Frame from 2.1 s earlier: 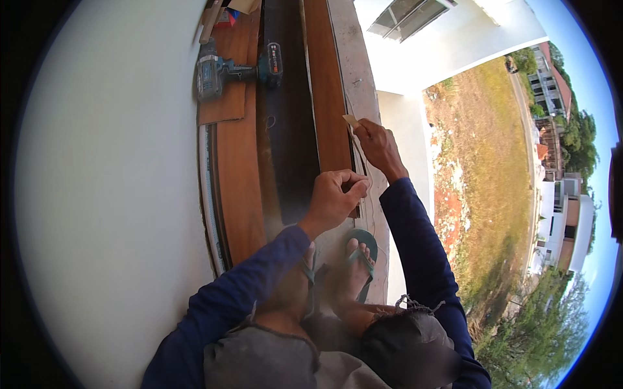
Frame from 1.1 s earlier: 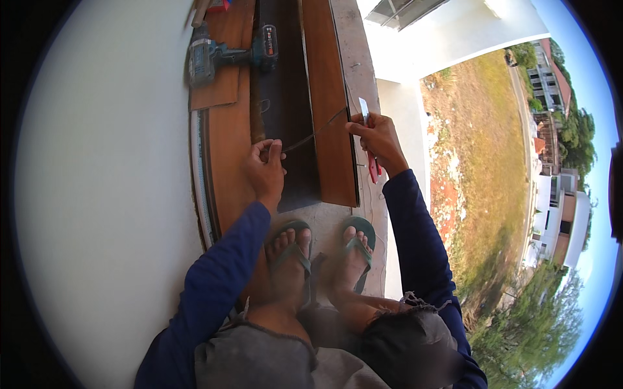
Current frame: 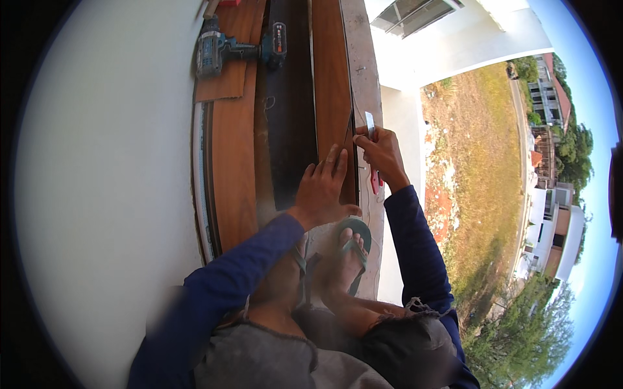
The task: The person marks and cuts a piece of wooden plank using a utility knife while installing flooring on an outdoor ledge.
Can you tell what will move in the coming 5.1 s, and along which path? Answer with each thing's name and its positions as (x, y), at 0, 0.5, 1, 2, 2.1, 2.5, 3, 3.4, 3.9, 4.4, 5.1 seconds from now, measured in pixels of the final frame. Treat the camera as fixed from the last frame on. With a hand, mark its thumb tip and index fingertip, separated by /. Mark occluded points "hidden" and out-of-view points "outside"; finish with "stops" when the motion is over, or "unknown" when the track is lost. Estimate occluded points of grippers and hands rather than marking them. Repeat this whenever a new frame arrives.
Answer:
red utility knife: (373, 151) (372, 117) (363, 117) (361, 104) (362, 104) (363, 120) (361, 121) (361, 124) (361, 125) (361, 120) (362, 125)
long brown wood-grain plank: (333, 83) (328, 87) (330, 93) (333, 78) (334, 76) (333, 81) (331, 85) (331, 89) (331, 91) stops
left hand: (358, 212)/(341, 151) (348, 207)/(335, 153) stops
right hand: (354, 139)/(357, 136) (373, 117)/(377, 121) (364, 116)/(372, 121) (362, 101)/(368, 108) (362, 101)/(369, 108) (365, 119)/(373, 126) (363, 120)/(371, 126) stops

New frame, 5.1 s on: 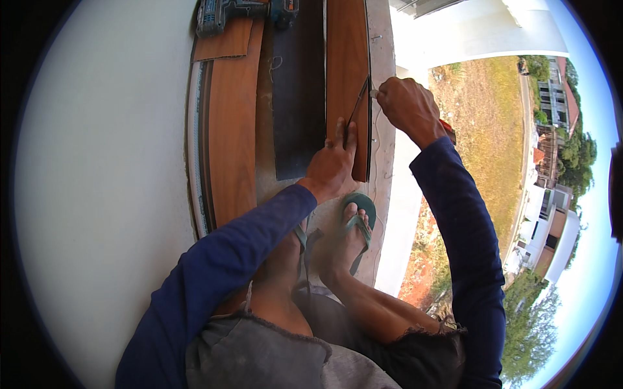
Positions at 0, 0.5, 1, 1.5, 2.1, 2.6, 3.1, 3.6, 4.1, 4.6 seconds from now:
red utility knife: (378, 94) (378, 99) (376, 107) (378, 92) (378, 94) (377, 99) (377, 103) (377, 108) (376, 114) (377, 101)
right hand: (381, 93)/(389, 100) (382, 98)/(388, 104) (382, 105)/(388, 113) (379, 91)/(389, 97) (382, 93)/(389, 100) (380, 98)/(389, 106) (380, 103)/(389, 110) (381, 109)/(389, 116) (379, 115)/(389, 124) (380, 100)/(391, 111)

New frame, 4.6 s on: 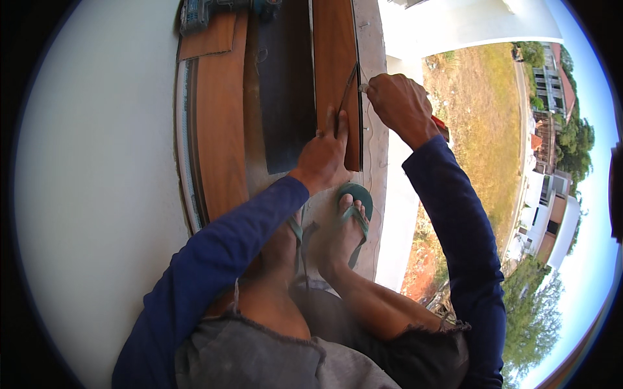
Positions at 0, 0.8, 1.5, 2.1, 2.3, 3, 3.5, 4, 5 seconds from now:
red utility knife: (366, 88) (366, 87) (367, 94) (367, 100) (367, 101) (366, 114) (367, 100) (368, 110) (370, 124)
right hand: (369, 87)/(381, 97) (370, 86)/(381, 96) (368, 93)/(381, 104) (370, 100)/(380, 110) (369, 101)/(381, 111) (370, 113)/(381, 122) (369, 101)/(381, 110) (377, 114)/(381, 121) (377, 128)/(381, 137)

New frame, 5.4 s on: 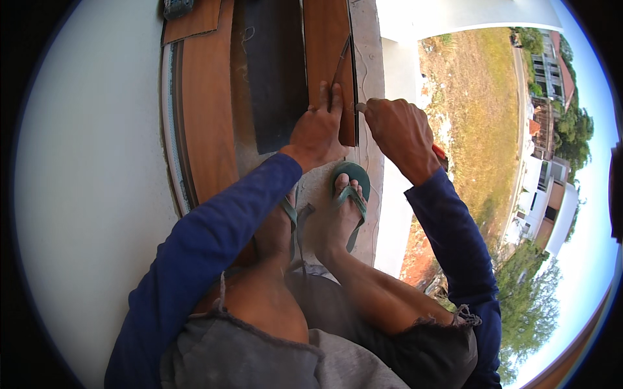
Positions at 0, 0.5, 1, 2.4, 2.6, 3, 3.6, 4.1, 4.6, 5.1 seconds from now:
red utility knife: (363, 108) (363, 102) (363, 114) (364, 157) (369, 137) (362, 157) (360, 137) (352, 144) (359, 137) (366, 33)
long brown wood-grain plank: (329, 31) (329, 32) (328, 35) (328, 37) (328, 37) (326, 39) (329, 29) (330, 27) (324, 10) (325, 5)
thin dark edge strip: (341, 64) (341, 63) (341, 63) (339, 64) (338, 63) (335, 66) (325, 61) (311, 63) (315, 51) (333, 57)
right hand: (375, 115)/(377, 121) (378, 113)/(376, 117) (379, 126)/(377, 128) (377, 162)/(376, 161) (379, 147)/(377, 145) (375, 154)/(376, 155) (347, 130)/(343, 132) (338, 137)/(333, 142) (350, 129)/(341, 135) (369, 30)/(366, 38)

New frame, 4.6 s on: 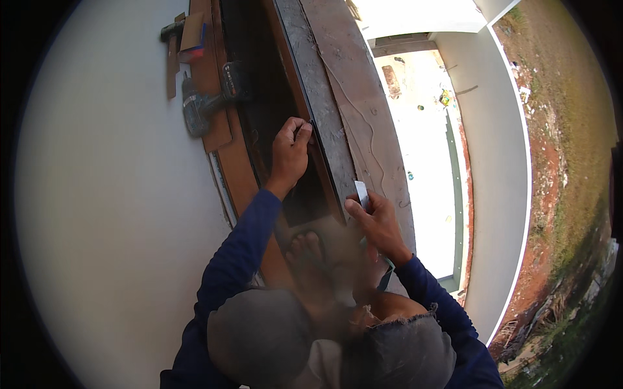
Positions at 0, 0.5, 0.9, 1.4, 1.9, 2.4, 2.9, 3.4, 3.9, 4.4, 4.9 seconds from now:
red utility knife: (367, 206) (345, 95) (309, 42) (307, 30) (304, 27) (303, 29) (304, 33) (304, 36) (306, 43) (310, 52) (316, 58)
long brown wood-grain plank: (297, 92) (301, 82) (302, 80) (307, 81) stops
thin dark edge strip: (310, 132) (326, 133) (328, 137) (331, 140) (332, 142) (331, 141) (333, 141) stops
left hand: (309, 124)/(310, 130) (346, 139)/(324, 130) (344, 152)/(323, 134) (348, 156)/(326, 137) (349, 156)/(328, 137) stops
right hand: (351, 203)/(352, 205) (342, 94)/(350, 99) (309, 38)/(319, 43) (305, 27)/(314, 33) (304, 24)/(316, 31) (309, 26)/(316, 32) (306, 26)/(321, 36) (306, 31)/(321, 40) (310, 36)/(323, 46) (316, 45)/(328, 55) (320, 54)/(334, 60)

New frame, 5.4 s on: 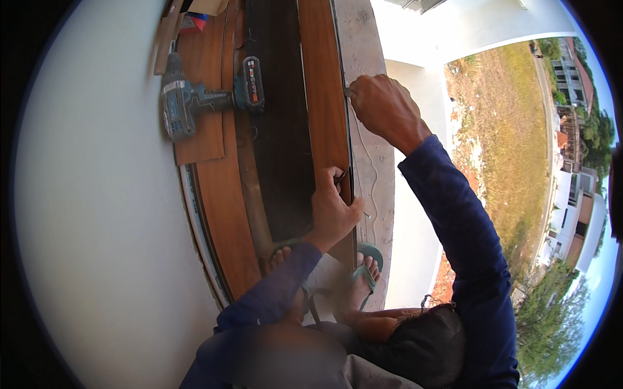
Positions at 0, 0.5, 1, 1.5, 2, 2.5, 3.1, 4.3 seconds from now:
red utility knife: (349, 92) (353, 106) (353, 105) (357, 106) (356, 106) (356, 109) (356, 116) (358, 145)
right hand: (359, 93)/(366, 103) (361, 104)/(371, 116) (357, 102)/(372, 120) (364, 101)/(367, 112) (369, 110)/(368, 112) (364, 108)/(372, 118) (364, 116)/(374, 127) (370, 152)/(371, 156)

